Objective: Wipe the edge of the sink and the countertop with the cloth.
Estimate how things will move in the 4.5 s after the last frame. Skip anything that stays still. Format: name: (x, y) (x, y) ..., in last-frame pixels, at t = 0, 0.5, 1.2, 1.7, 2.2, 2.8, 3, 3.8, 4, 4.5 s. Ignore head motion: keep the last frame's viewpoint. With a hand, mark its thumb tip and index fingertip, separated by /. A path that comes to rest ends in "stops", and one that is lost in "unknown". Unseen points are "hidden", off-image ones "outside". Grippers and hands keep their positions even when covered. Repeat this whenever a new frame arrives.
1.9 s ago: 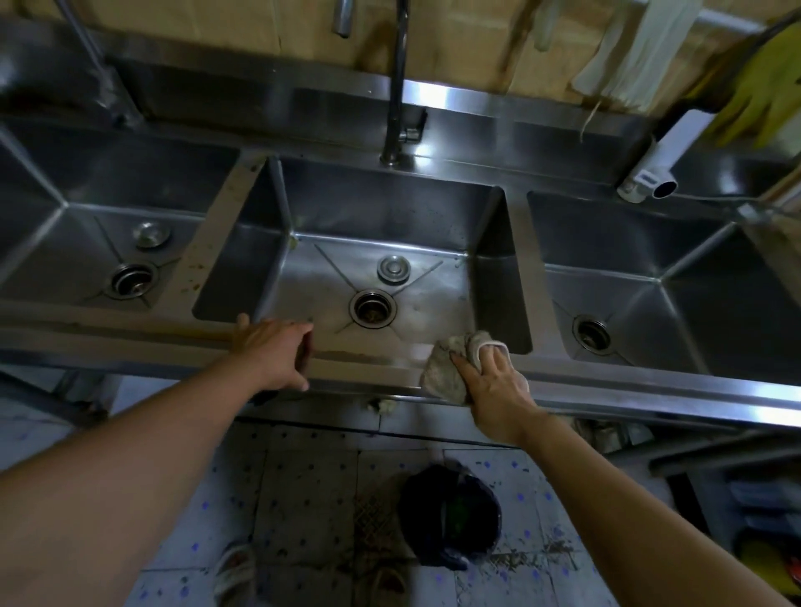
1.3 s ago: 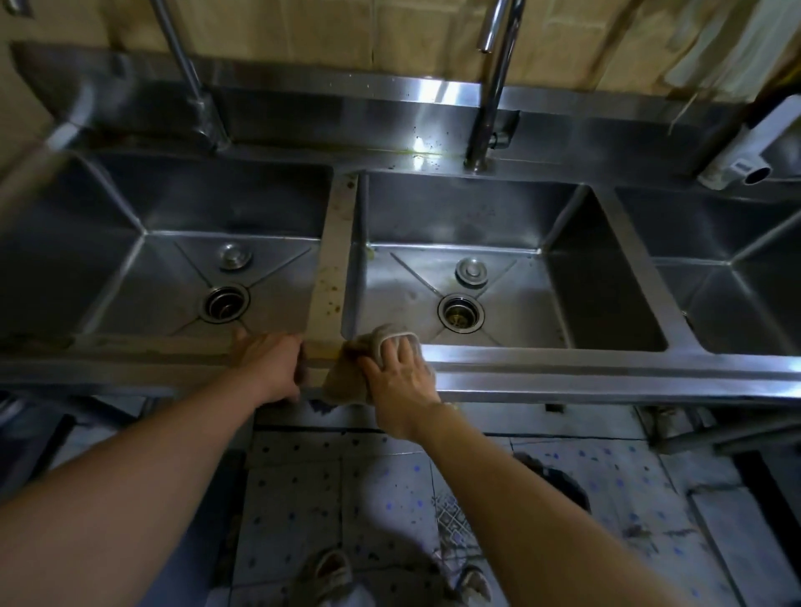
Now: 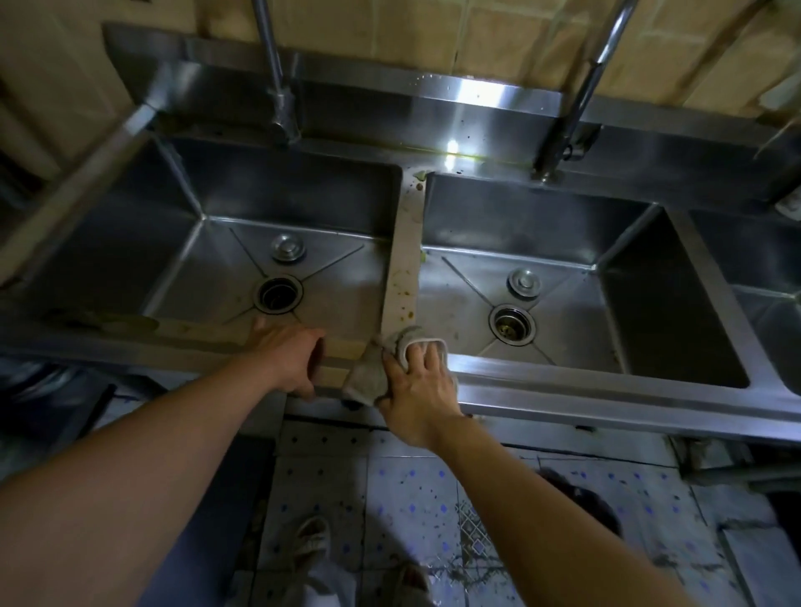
gray cleaning cloth: (393, 362) (395, 327) (414, 201) (411, 225) (413, 180) (427, 158) (468, 168) (537, 187) (555, 192) (615, 165)
left hand: (319, 399)/(324, 341) (335, 370)/(326, 344) (408, 275)/(383, 269) (413, 271)/(393, 263) (409, 229)/(390, 201) (425, 187)/(422, 171) (426, 195)/(422, 179) (422, 195)/(421, 186) (435, 185)/(438, 170) (494, 193)/(498, 165)
right hand: (376, 395)/(383, 343) (370, 343)/(392, 306) (398, 208)/(407, 186) (396, 238)/(401, 217) (403, 192)/(408, 173) (425, 164)/(418, 149) (467, 180)/(468, 156) (546, 183)/(553, 169) (566, 184)/(569, 183) (633, 158)/(637, 156)

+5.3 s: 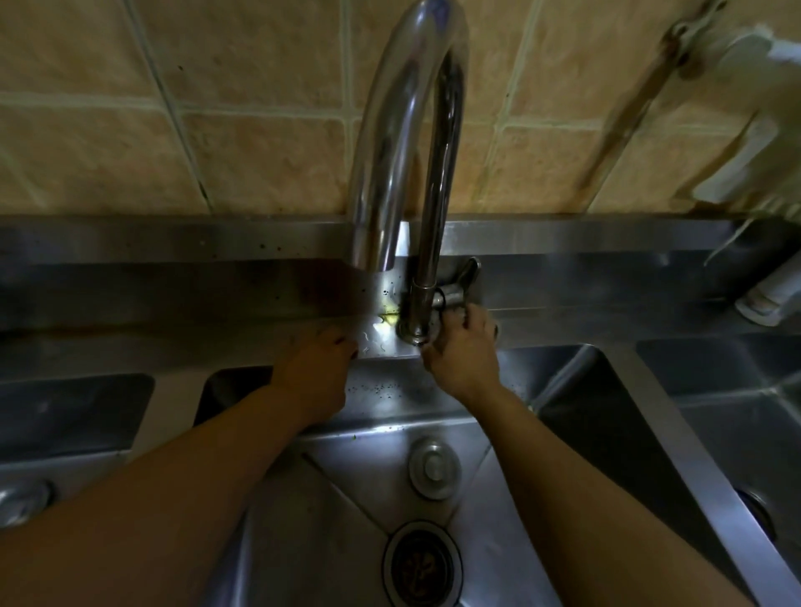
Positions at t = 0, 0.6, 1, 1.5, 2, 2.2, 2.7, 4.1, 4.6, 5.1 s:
gray cleaning cloth: (451, 320) (464, 320) (429, 344) (354, 326) (204, 345) (188, 354) (280, 343) (358, 229) (277, 256) (224, 291)
left hand: (337, 377)/(355, 344) (335, 380)/(356, 344) (293, 396)/(311, 347) (198, 394)/(209, 362) (123, 406)/(122, 355) (93, 414)/(98, 364) (123, 407)/(148, 366) (61, 402)/(96, 364) (66, 410)/(99, 362) (70, 405)/(97, 360)
right hand: (429, 333)/(442, 306) (459, 337)/(462, 305) (449, 358)/(438, 340) (349, 337)/(371, 307) (183, 370)/(190, 329) (192, 372)/(175, 338) (295, 362)/(282, 324) (347, 264)/(376, 207) (280, 282)/(303, 238) (215, 297)/(265, 292)

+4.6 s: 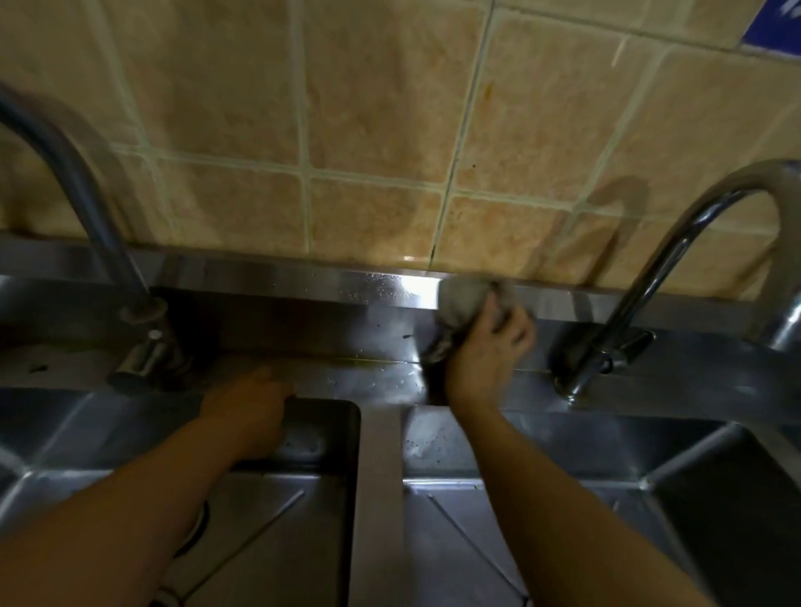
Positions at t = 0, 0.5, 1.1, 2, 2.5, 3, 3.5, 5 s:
gray cleaning cloth: (466, 309) (408, 334) (439, 343) (213, 367) (353, 368) (314, 368) (341, 349) (459, 357)
left hand: (283, 427)/(299, 386) (285, 423)/(297, 384) (268, 429)/(286, 381) (153, 446)/(172, 400) (215, 437)/(223, 378) (208, 439)/(225, 391) (218, 433)/(230, 391) (251, 432)/(268, 376)
right hand: (466, 333)/(492, 297) (405, 339)/(438, 339) (454, 340)/(480, 346) (202, 403)/(207, 342) (362, 376)/(370, 357) (290, 407)/(301, 357) (355, 360)/(345, 343) (462, 366)/(473, 348)

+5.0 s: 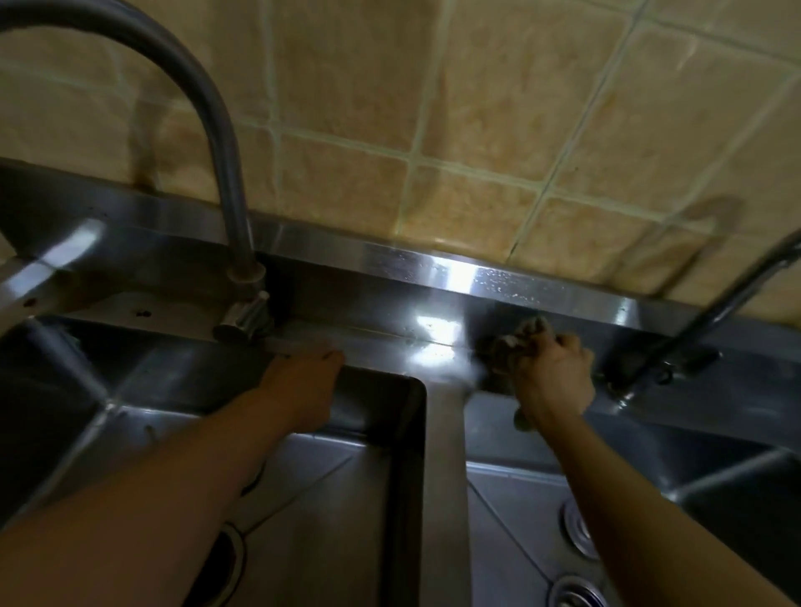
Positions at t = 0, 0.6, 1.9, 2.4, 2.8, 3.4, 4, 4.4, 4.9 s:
gray cleaning cloth: (523, 350) (416, 385) outside outside outside outside outside outside outside
left hand: (327, 395)/(341, 346) (310, 425)/(337, 364) outside outside outside outside outside outside outside
right hand: (526, 359)/(537, 343) (419, 396)/(406, 372) outside outside outside outside outside outside outside

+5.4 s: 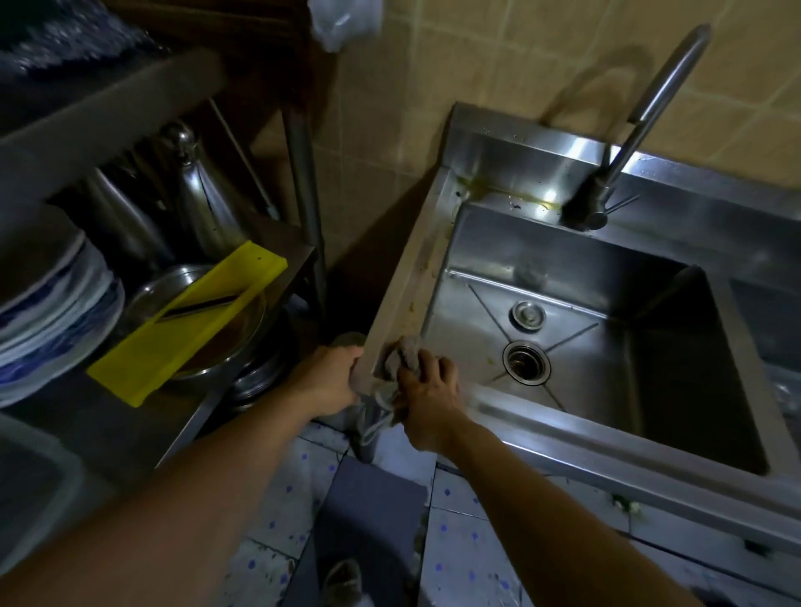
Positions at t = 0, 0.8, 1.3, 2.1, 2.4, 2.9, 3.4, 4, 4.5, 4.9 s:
gray cleaning cloth: (393, 375) (383, 339) (415, 265) (421, 252) (430, 214) (448, 182) (538, 210) (541, 212) (560, 155) (478, 143)
left hand: (363, 397)/(373, 357) (343, 350)/(344, 319) (401, 289)/(386, 275) (415, 272)/(408, 254) (422, 240)/(410, 224) (451, 200)/(441, 184) (446, 210)/(440, 186) (450, 207)/(449, 185) (446, 200)/(448, 181) (445, 197)/(450, 172)
right hand: (398, 412)/(396, 359) (377, 356)/(381, 313) (414, 274)/(415, 244) (415, 267)/(416, 237) (425, 226)/(426, 201) (443, 196)/(447, 171) (547, 219)/(551, 213) (550, 218)/(558, 207) (555, 165)/(587, 145) (481, 141)/(484, 131)

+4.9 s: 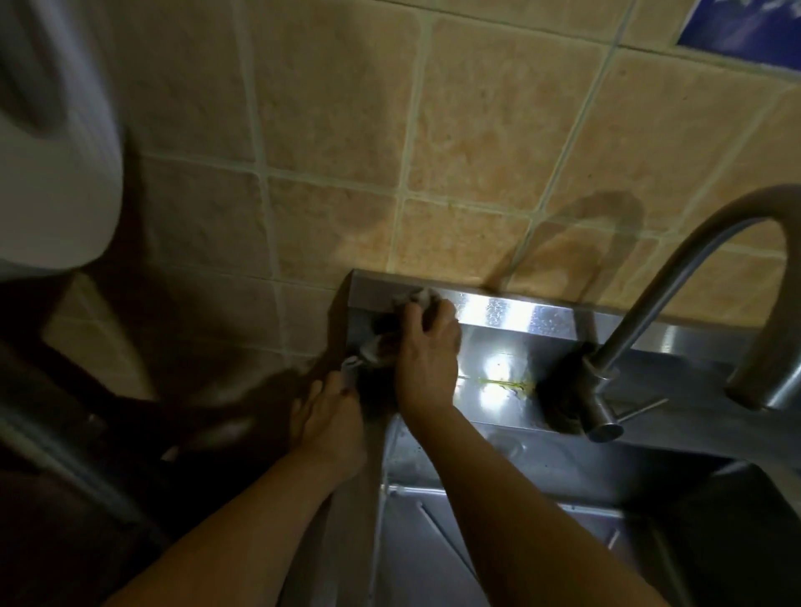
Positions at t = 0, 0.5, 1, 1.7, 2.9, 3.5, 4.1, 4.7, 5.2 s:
gray cleaning cloth: (396, 333) (543, 338) (379, 357) (510, 402) outside outside outside outside outside
left hand: (356, 425)/(359, 373) (361, 422)/(363, 394) (360, 440)/(351, 386) (355, 433)/(354, 407) outside/(522, 572) outside outside (752, 602)/outside outside
right hand: (401, 331)/(402, 311) (543, 344)/(573, 329) (384, 366)/(389, 342) (520, 407)/(526, 393) outside outside outside outside outside

